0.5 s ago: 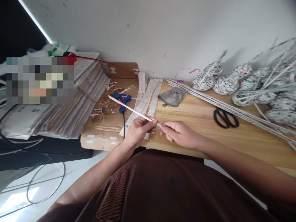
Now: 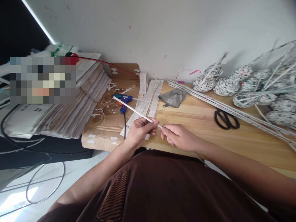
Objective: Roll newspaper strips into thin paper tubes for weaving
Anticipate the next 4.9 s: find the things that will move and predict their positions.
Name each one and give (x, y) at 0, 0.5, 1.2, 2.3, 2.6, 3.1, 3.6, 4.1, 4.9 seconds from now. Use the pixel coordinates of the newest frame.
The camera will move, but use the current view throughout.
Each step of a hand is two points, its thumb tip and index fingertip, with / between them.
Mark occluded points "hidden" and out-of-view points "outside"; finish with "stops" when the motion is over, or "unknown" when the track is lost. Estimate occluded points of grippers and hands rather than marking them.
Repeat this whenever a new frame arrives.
rolled newspaper tube: (169, 133) (177, 140) (179, 140) (177, 136) (177, 136) (177, 136) (184, 145) stops

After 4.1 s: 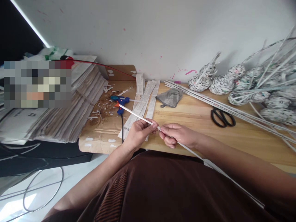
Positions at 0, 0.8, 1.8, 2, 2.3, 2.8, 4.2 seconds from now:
rolled newspaper tube: (180, 144) (181, 145) (176, 137) (176, 136) (175, 135) (176, 135) (177, 138)
right hand: (160, 127)/(162, 139) (158, 128)/(160, 137) (162, 129)/(163, 136) (162, 130)/(161, 134) (162, 130)/(162, 135) (161, 128)/(159, 124) (166, 136)/(165, 131)

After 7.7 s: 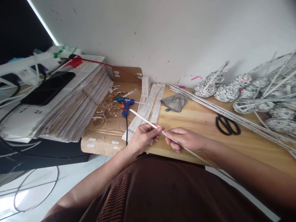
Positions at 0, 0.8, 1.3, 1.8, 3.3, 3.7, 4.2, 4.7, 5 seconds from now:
rolled newspaper tube: (191, 152) (189, 147) (190, 150) (193, 152) (197, 156) (197, 156) (194, 154) (194, 151) (196, 156)

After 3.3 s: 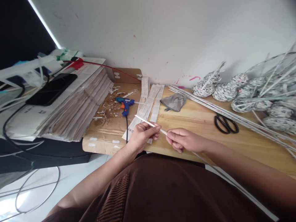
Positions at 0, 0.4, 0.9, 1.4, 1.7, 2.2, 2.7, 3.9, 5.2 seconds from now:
rolled newspaper tube: (195, 154) (194, 153) (192, 151) (192, 148) (194, 153) (196, 157) (196, 153) (195, 150) (198, 156)
right hand: (167, 134)/(170, 144) (164, 133)/(168, 144) (162, 137)/(167, 141) (161, 136)/(166, 141) (162, 133)/(167, 144) (161, 134)/(165, 146) (161, 133)/(162, 144) (161, 135)/(166, 141) (162, 133)/(166, 144)

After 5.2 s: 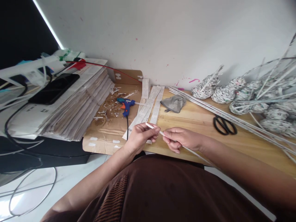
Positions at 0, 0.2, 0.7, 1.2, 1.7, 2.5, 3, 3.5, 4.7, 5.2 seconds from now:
rolled newspaper tube: (198, 156) (195, 153) (195, 156) (196, 156) (193, 149) (195, 155) (196, 161) stops

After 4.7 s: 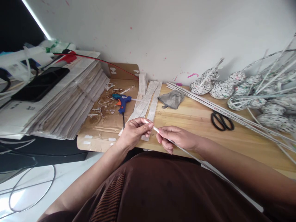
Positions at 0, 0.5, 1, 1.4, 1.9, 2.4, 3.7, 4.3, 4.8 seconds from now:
rolled newspaper tube: (194, 158) (194, 160) (194, 161) (194, 163) (190, 153) (198, 143) hidden hidden hidden
grey cloth: (172, 99) (172, 99) (172, 99) (172, 99) (172, 99) (172, 99) (168, 101) (173, 109) (173, 111)
left hand: (154, 125)/(151, 125) (154, 123)/(151, 125) (152, 126)/(150, 127) (152, 129)/(152, 128) (152, 128)/(151, 126) (135, 120)/(135, 120) (118, 124)/(120, 124) (131, 127)/(129, 126) (139, 127)/(136, 126)
right hand: (158, 130)/(161, 142) (157, 132)/(160, 139) (158, 131)/(162, 142) (158, 133)/(161, 145) (155, 131)/(158, 140) (174, 134)/(173, 138) (169, 104)/(169, 101) (170, 103)/(175, 110) (168, 105)/(174, 110)

